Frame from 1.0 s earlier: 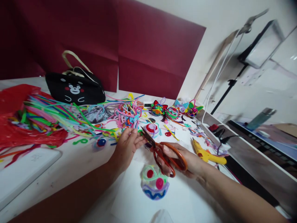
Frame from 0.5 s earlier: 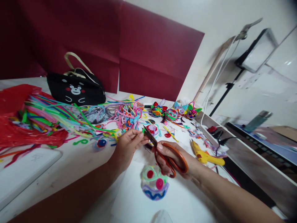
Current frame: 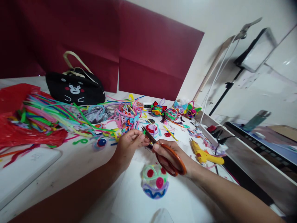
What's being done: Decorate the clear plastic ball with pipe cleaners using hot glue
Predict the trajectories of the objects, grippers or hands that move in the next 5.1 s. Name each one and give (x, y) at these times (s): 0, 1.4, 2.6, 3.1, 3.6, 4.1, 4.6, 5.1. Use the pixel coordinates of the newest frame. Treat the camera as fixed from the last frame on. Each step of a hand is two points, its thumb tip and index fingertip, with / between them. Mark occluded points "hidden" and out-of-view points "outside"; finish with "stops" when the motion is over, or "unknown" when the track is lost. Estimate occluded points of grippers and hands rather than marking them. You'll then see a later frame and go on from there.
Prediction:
red-handled scissors: (163, 152) (175, 153) stops
short green pipe cleaner piece: hidden hidden (172, 145) (168, 145) (177, 147) (172, 151) (171, 151) (169, 155)
short green pipe cleaner piece: (144, 131) (156, 146) (151, 142) (147, 141) (147, 146) (146, 150) (146, 154) (146, 159)
left hand: (148, 135)/(143, 136) (154, 148)/(153, 150) (146, 144)/(156, 141) (147, 142)/(148, 142) (146, 138)/(146, 140) (145, 146)/(146, 146) (148, 152)/(147, 155) (156, 172)/(157, 157)
right hand: (153, 145)/(157, 155) (167, 154)/(162, 147) (178, 147)/(170, 144) (174, 149)/(168, 149) (184, 152)/(173, 144) (177, 153)/(171, 152) (174, 156)/(171, 155) (172, 160)/(171, 159)

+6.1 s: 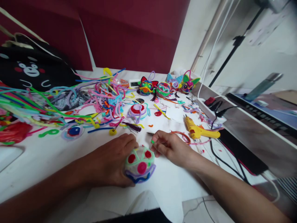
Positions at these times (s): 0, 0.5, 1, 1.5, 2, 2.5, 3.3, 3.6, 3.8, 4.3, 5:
clear plastic ball with pale green trim and red spots: (140, 164) (141, 155) (142, 147) (143, 148) (142, 149) (142, 150) (141, 150) (141, 150) (140, 151) stops
short green pipe cleaner piece: (153, 142) (156, 135) (156, 132) (156, 134) (156, 135) (155, 135) (153, 138) (153, 137) (152, 142) (148, 147) (149, 144)
left hand: (132, 183)/(139, 155) (133, 164)/(141, 144) (132, 153)/(142, 134) (138, 158)/(143, 135) (135, 156)/(144, 132) (133, 154)/(145, 134) (142, 164)/(151, 136) (140, 161)/(147, 136) (139, 161)/(147, 137) (139, 161)/(149, 140) (139, 157)/(147, 144)
right hand: (157, 147)/(153, 146) (158, 140)/(158, 139) (159, 138)/(158, 136) (158, 137)/(157, 138) (156, 139)/(156, 138) (153, 142)/(156, 139) (152, 143)/(153, 142) (156, 140)/(154, 141) (157, 143)/(152, 145) (156, 148)/(153, 147) (156, 151)/(154, 148)

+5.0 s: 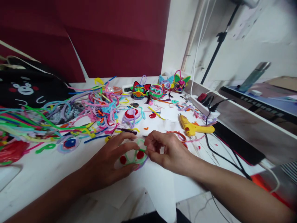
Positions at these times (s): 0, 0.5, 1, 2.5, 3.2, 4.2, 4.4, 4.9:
short green pipe cleaner piece: (142, 148) (142, 147) (143, 147) (148, 134) (149, 134) (149, 131) (150, 133) (149, 139)
left hand: (134, 162)/(140, 148) (133, 158)/(139, 146) (133, 159)/(139, 145) (146, 136)/(145, 140) (147, 137)/(144, 142) (150, 131)/(144, 142) (149, 134)/(142, 145) (148, 137)/(143, 149)
right hand: (150, 154)/(147, 151) (148, 153)/(147, 150) (150, 151)/(148, 152) (151, 138)/(152, 140) (154, 138)/(154, 142) (153, 135)/(154, 137) (155, 136)/(156, 140) (155, 141)/(155, 145)

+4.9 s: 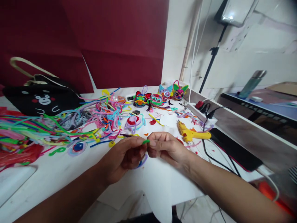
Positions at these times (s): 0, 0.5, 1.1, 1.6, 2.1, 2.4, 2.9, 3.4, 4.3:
clear plastic ball with pale green trim and red spots: (137, 155) (137, 155) (137, 155) (136, 154) (138, 148) (142, 147) (143, 147) (142, 147) (140, 146)
short green pipe cleaner piece: (146, 142) (146, 141) (146, 140) (146, 141) (147, 139) (147, 135) (146, 139) stops
left hand: (146, 141)/(141, 151) (145, 142)/(139, 152) (140, 138)/(140, 135) (138, 167)/(138, 142) (137, 160)/(138, 135) (140, 156)/(140, 133) (141, 154)/(140, 133) (141, 153)/(140, 133) (141, 153)/(142, 137)
right hand: (150, 144)/(152, 147) (149, 142)/(149, 143) (147, 139)/(150, 140) (146, 141)/(150, 142) (147, 138)/(150, 139) (149, 136)/(151, 138) (147, 139)/(149, 140) (147, 139)/(147, 140) (151, 142)/(143, 141)

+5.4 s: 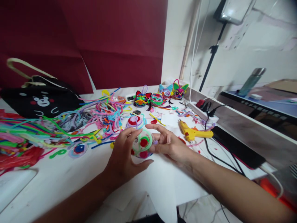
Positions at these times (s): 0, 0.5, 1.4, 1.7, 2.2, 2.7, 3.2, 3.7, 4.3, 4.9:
clear plastic ball with pale green trim and red spots: (143, 143) (143, 145) (138, 151) (138, 153) (138, 157) stops
short green pipe cleaner piece: (145, 138) (145, 141) (143, 144) (143, 147) (145, 150) stops
left hand: (149, 156)/(142, 132) (145, 153)/(146, 141) (135, 136)/(137, 131) (139, 139)/(139, 133) (143, 147)/(140, 137) (144, 148)/(141, 137) (142, 146)/(141, 137) (144, 146)/(142, 137) (143, 147)/(142, 138) (140, 144)/(141, 138)
right hand: (151, 152)/(147, 128) (151, 153)/(146, 128) (150, 157)/(145, 132) (149, 158)/(143, 133) (150, 162)/(142, 135) stops

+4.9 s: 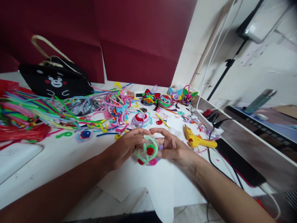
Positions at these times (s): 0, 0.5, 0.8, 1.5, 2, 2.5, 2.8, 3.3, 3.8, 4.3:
short green pipe cleaner piece: (151, 146) (149, 146) (150, 147) (159, 133) (157, 136) (153, 144) (151, 144) (152, 142) (152, 143) (154, 140)
left hand: (148, 139)/(149, 135) (147, 139)/(147, 133) (148, 140)/(147, 133) (146, 139)/(145, 133) (143, 136)/(141, 140) (151, 147)/(151, 144) (148, 146)/(147, 152) (148, 146)/(149, 147) (147, 148)/(147, 150) (147, 143)/(145, 132)
right hand: (157, 157)/(151, 132) (156, 155)/(153, 139) (155, 148)/(153, 147) (162, 131)/(163, 136) (159, 135)/(161, 138) (156, 143)/(158, 146) (153, 149)/(155, 150) (156, 148)/(153, 150) (155, 147)/(153, 147) (158, 141)/(157, 144)

